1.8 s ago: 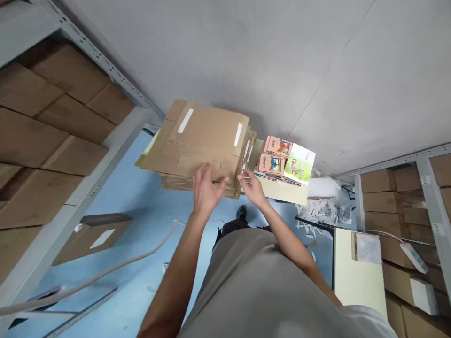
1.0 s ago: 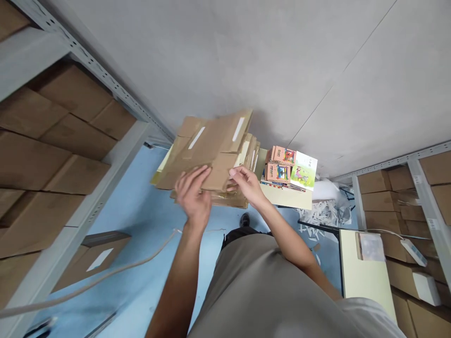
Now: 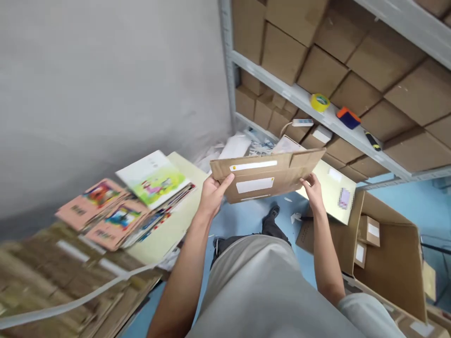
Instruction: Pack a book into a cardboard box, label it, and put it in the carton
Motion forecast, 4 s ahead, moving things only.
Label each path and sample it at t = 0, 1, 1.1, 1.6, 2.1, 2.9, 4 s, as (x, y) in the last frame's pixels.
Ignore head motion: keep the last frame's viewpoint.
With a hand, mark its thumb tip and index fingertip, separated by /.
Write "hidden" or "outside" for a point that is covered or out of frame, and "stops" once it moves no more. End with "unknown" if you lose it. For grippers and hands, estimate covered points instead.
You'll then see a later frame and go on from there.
small brown cardboard box: (264, 175) (323, 170) (323, 170) (325, 170) (323, 169) (325, 171) (320, 171)
left hand: (234, 174)/(232, 169) (310, 155)/(305, 160) (310, 159)/(304, 162) (313, 168)/(307, 163) (315, 173)/(309, 163) (321, 164)/(318, 155) (311, 163)/(308, 156)
right hand: (299, 179)/(302, 173) (337, 182)/(332, 180) (340, 181)/(333, 179) (345, 179)/(339, 177) (334, 177)/(332, 177) (338, 179)/(342, 175) (337, 175)/(333, 176)

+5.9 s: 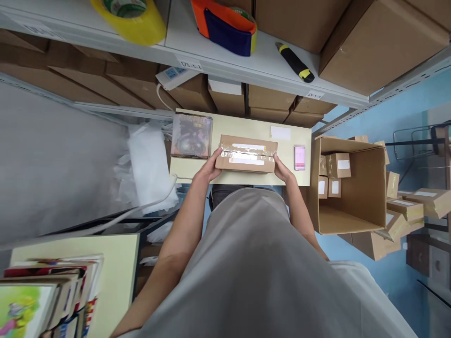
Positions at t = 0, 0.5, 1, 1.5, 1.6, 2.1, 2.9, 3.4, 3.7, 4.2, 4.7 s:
small brown cardboard box: (247, 154) (248, 152) (245, 143) (243, 149) (241, 150) (234, 143) stops
orange and blue tape dispenser: (225, 25) (225, 25) (225, 25) (225, 25) (225, 25) (219, 24) (221, 129) (227, 151) (231, 153) (242, 159) (249, 158)
left hand: (222, 146)/(231, 149) (222, 143)/(229, 146) (228, 135)/(229, 136) (227, 143)/(222, 144) (228, 143)/(217, 137) (206, 43)/(210, 39) (212, 150)/(213, 149) (215, 167)/(216, 164) (218, 163)/(219, 155) (234, 144)/(233, 146) (238, 143)/(234, 146)

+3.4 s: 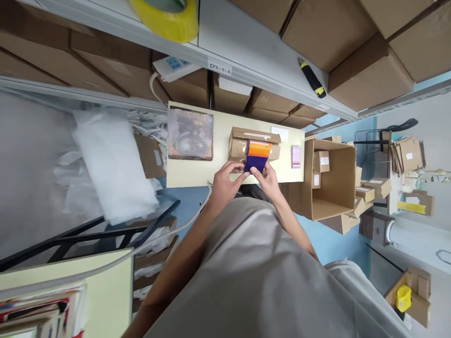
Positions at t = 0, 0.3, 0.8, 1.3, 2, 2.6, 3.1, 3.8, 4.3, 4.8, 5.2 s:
orange and blue tape dispenser: (257, 157) (261, 158) (270, 163) (271, 161) (272, 137) (265, 144) (263, 145) (267, 147) (304, 157) (288, 159) (279, 158)
left hand: (249, 172)/(246, 168) (255, 169)/(250, 160) (274, 153)/(265, 153) (265, 149)/(257, 150) (227, 132)/(223, 135) (225, 141)/(222, 143) (226, 143)/(225, 145) (231, 144)/(231, 144) (233, 146)/(232, 146) (232, 146)/(229, 147) (226, 149)/(224, 149)
right hand: (251, 168)/(248, 161) (256, 169)/(253, 164) (271, 174)/(270, 172) (274, 165)/(272, 169) (268, 140)/(281, 145) (261, 147)/(273, 151) (256, 150)/(271, 151) (259, 152)/(272, 154) (299, 161)/(308, 166) (284, 162)/(287, 165) (278, 162)/(278, 162)

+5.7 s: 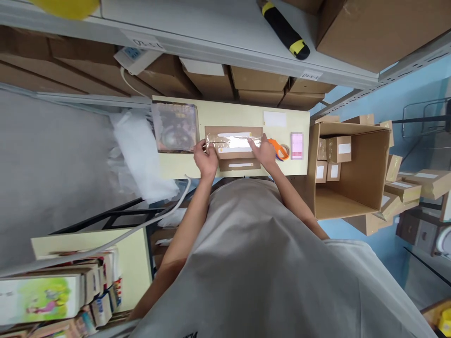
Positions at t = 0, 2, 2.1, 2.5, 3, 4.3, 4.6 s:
small brown cardboard box: (234, 146) (227, 133) (226, 133) (227, 139) (227, 138) (232, 141) (234, 142)
right hand: (248, 138)/(263, 135) (259, 142)/(256, 150) (259, 143)/(256, 150) (250, 155)/(255, 146) (236, 150)/(232, 148) (247, 159)/(254, 152) (247, 165)/(253, 160)

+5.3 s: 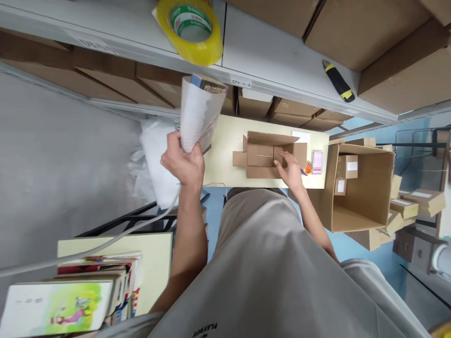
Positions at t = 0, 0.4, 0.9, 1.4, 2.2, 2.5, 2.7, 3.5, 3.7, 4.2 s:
book in bubble wrap: (200, 113) (284, 137) (317, 161) (311, 162) (276, 149) (273, 149) (274, 149) (267, 153) (268, 152) (272, 154)
left hand: (200, 142)/(189, 137) (264, 158)/(252, 152) (286, 178)/(296, 165) (291, 175)/(282, 163) (259, 168)/(255, 159) (259, 170)/(255, 160) (262, 171)/(255, 160) (259, 170)/(256, 158) (258, 166)/(253, 156) (258, 165)/(255, 156)
right hand: (275, 159)/(276, 154) (288, 157)/(284, 140) (311, 156)/(296, 143) (309, 164)/(301, 157) (284, 150)/(282, 145) (282, 149)/(277, 142) (282, 148)/(277, 141) (272, 154)/(269, 148) (275, 156)/(274, 149) (280, 153)/(275, 149)

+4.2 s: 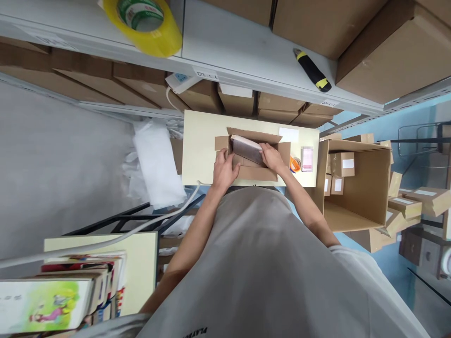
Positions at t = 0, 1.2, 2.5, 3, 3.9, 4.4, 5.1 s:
orange and blue tape dispenser: (295, 163) (295, 163) (295, 163) (295, 163) (287, 160) (295, 137) (254, 151)
book in bubble wrap: (248, 150) (258, 149) (258, 149) hidden hidden hidden hidden
left hand: (239, 164)/(237, 154) (244, 166)/(237, 150) (247, 148)/(232, 125) (242, 157)/(238, 148) (238, 152)/(235, 144) (242, 148)/(236, 144) (232, 147)/(237, 147)
right hand: (262, 151)/(259, 147) (268, 174)/(272, 160) (265, 156)/(281, 134) (268, 162)/(271, 155) (285, 163)/(288, 161) (291, 145)/(291, 147) (254, 161)/(264, 156)

